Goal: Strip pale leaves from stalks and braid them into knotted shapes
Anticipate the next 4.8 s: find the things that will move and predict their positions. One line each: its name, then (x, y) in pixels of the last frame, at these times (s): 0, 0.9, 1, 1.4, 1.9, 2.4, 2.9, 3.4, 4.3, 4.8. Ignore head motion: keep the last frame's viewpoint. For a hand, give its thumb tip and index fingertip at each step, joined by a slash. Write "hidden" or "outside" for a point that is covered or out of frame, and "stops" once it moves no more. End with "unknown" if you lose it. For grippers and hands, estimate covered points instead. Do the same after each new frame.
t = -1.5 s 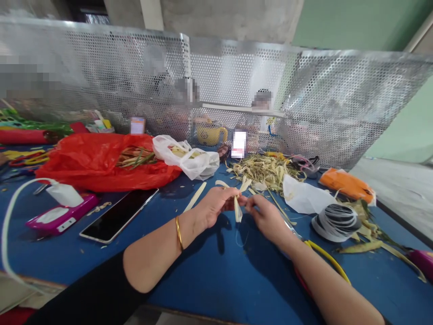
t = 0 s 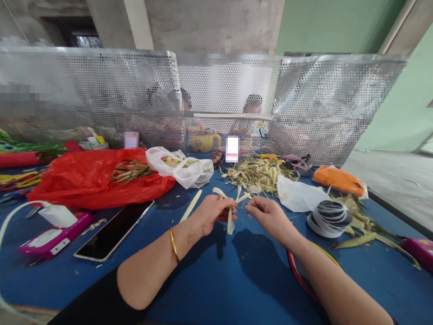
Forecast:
pale knotted leaf bundle: (232, 207) (244, 214) (243, 206) (231, 202) (237, 210) (237, 213) (238, 202) (228, 194) (237, 202) (243, 204)
left hand: (238, 203)/(235, 206) (256, 217)/(249, 220) (251, 205)/(247, 211) (238, 201)/(235, 214) (241, 213)/(238, 225) (240, 218)/(236, 229) (243, 203)/(242, 208) (234, 192)/(234, 198) (243, 200)/(243, 206) (250, 207)/(247, 212)
right hand: (244, 207)/(253, 216) (244, 212)/(249, 218) (242, 211)/(246, 217) (241, 215)/(242, 223) (254, 197)/(257, 209) (255, 197)/(255, 207) (249, 201)/(249, 204) (250, 203)/(253, 204) (242, 207)/(239, 201) (247, 200)/(247, 203)

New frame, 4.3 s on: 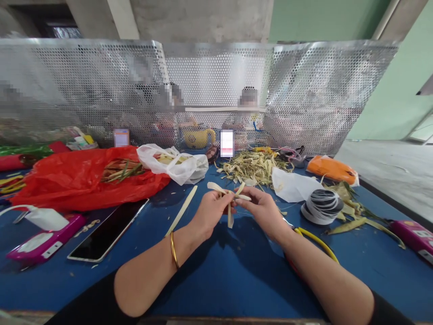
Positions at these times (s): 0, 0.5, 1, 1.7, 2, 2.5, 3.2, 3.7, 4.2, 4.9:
pale knotted leaf bundle: (231, 196) (238, 197) (228, 192) (236, 202) (245, 208) (226, 189) (238, 198) (227, 191) (242, 208) (236, 202)
left hand: (237, 193)/(238, 199) (245, 199)/(242, 205) (232, 191)/(234, 194) (242, 207)/(240, 205) (254, 212)/(249, 209) (230, 188)/(230, 188) (246, 201)/(241, 197) (230, 193)/(229, 193) (245, 212)/(244, 207) (240, 209)/(240, 208)
right hand: (236, 200)/(234, 195) (242, 193)/(241, 196) (238, 200)/(240, 209) (246, 198)/(242, 204) (248, 195)/(249, 201) (237, 199)/(237, 208) (248, 192)/(249, 199) (235, 205)/(237, 213) (249, 194)/(250, 201) (246, 197)/(246, 206)

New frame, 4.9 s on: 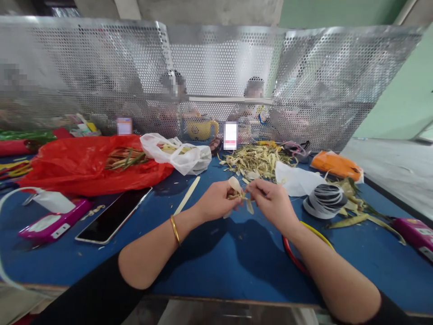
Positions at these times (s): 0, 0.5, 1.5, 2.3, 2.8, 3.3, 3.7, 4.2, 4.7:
pale knotted leaf bundle: (239, 193) (231, 183) (234, 189) (235, 191) (236, 186) (230, 187) (241, 198) (236, 191) (237, 195)
left hand: (243, 200)/(243, 199) (236, 184)/(235, 185) (235, 193)/(235, 193) (237, 197)/(237, 196) (240, 187)/(238, 184) (235, 190)/(233, 191) (247, 201)/(243, 197) (239, 191)/(241, 189) (241, 192)/(246, 192)
right hand: (249, 189)/(249, 198) (237, 197)/(238, 204) (244, 194)/(244, 204) (249, 191)/(247, 199) (243, 196)/(244, 200) (243, 195)/(243, 206) (254, 191)/(253, 199) (241, 199)/(242, 200) (236, 206)/(239, 208)

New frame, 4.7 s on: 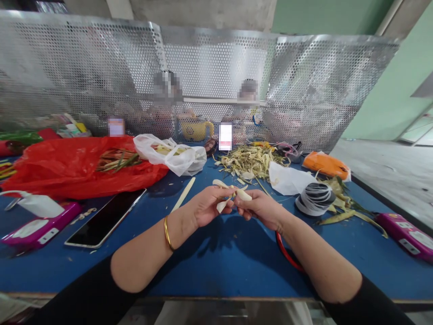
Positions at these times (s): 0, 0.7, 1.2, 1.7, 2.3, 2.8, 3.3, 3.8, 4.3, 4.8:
pale knotted leaf bundle: (231, 194) (231, 193) (231, 194) (226, 195) (227, 197) (224, 195) (223, 193) (221, 183) (229, 164) (234, 169)
red and yellow handled scissors: (281, 240) (281, 240) (281, 240) (281, 240) (281, 240) (281, 240) (288, 224) (321, 220) (270, 169) (264, 176)
left hand: (235, 192)/(240, 192) (233, 192)/(235, 190) (233, 190)/(235, 188) (231, 192)/(230, 196) (239, 194)/(236, 196) (234, 196)/(232, 200) (229, 189)/(229, 194) (224, 179)/(225, 182) (233, 161)/(231, 165) (239, 164)/(238, 170)
right hand: (231, 205)/(234, 207) (229, 205)/(229, 204) (233, 197)/(236, 201) (240, 196)/(243, 201) (237, 196)/(238, 202) (239, 193)/(237, 196) (301, 243)/(295, 236) (310, 237)/(299, 214) (265, 182)/(252, 185) (252, 192)/(250, 196)

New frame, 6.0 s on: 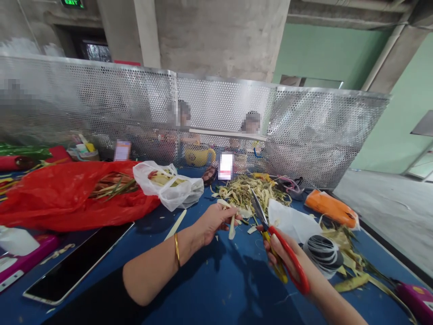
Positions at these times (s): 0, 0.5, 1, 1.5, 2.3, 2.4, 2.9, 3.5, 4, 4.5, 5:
pale knotted leaf bundle: (233, 214) (232, 220) (233, 224) (233, 226) (224, 207) (223, 205) (227, 209) (228, 209) (227, 211) (234, 230) (237, 206)
red and yellow handled scissors: (269, 232) (265, 239) (265, 241) (265, 238) (260, 247) (260, 246) (262, 242) (263, 243) (267, 236) (274, 234) (274, 237)
left hand: (243, 208)/(238, 213) (242, 214)/(245, 219) (243, 222)/(245, 227) (245, 218)/(245, 225) unknown
right hand: (269, 233)/(258, 234) (265, 247)/(258, 252) (258, 249)/(262, 259) (256, 249)/(264, 255) (255, 264)/(251, 253) (253, 262)/(252, 254) (255, 255)/(254, 246) (254, 253)/(256, 255) (256, 242)/(259, 242) (263, 230)/(261, 233) (262, 232)/(259, 232)

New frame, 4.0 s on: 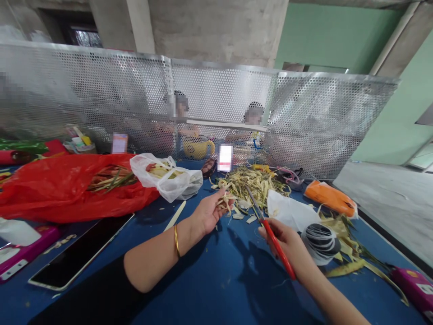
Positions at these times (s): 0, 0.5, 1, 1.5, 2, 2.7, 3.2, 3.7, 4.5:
pale knotted leaf bundle: (225, 202) (233, 220) (236, 197) hidden hidden hidden hidden hidden hidden
red and yellow handled scissors: (265, 225) (271, 222) (270, 224) (261, 227) (262, 226) (264, 225) (257, 230) (244, 241) (264, 220)
left hand: (225, 188)/(227, 193) (221, 197)/(236, 212) (242, 184)/(240, 190) (243, 221)/(246, 218) (255, 191)/(253, 190) (248, 181)/(237, 176) (230, 216)/(227, 212) (214, 204)/(212, 216) (205, 196)/(207, 206)
right hand: (254, 231)/(258, 232) (261, 219)/(259, 222) (260, 221)/(258, 222) (250, 230)/(250, 228) (251, 228)/(251, 226) (252, 226)/(251, 224) (254, 231)/(255, 224) (250, 248)/(243, 231) (262, 222)/(263, 211)

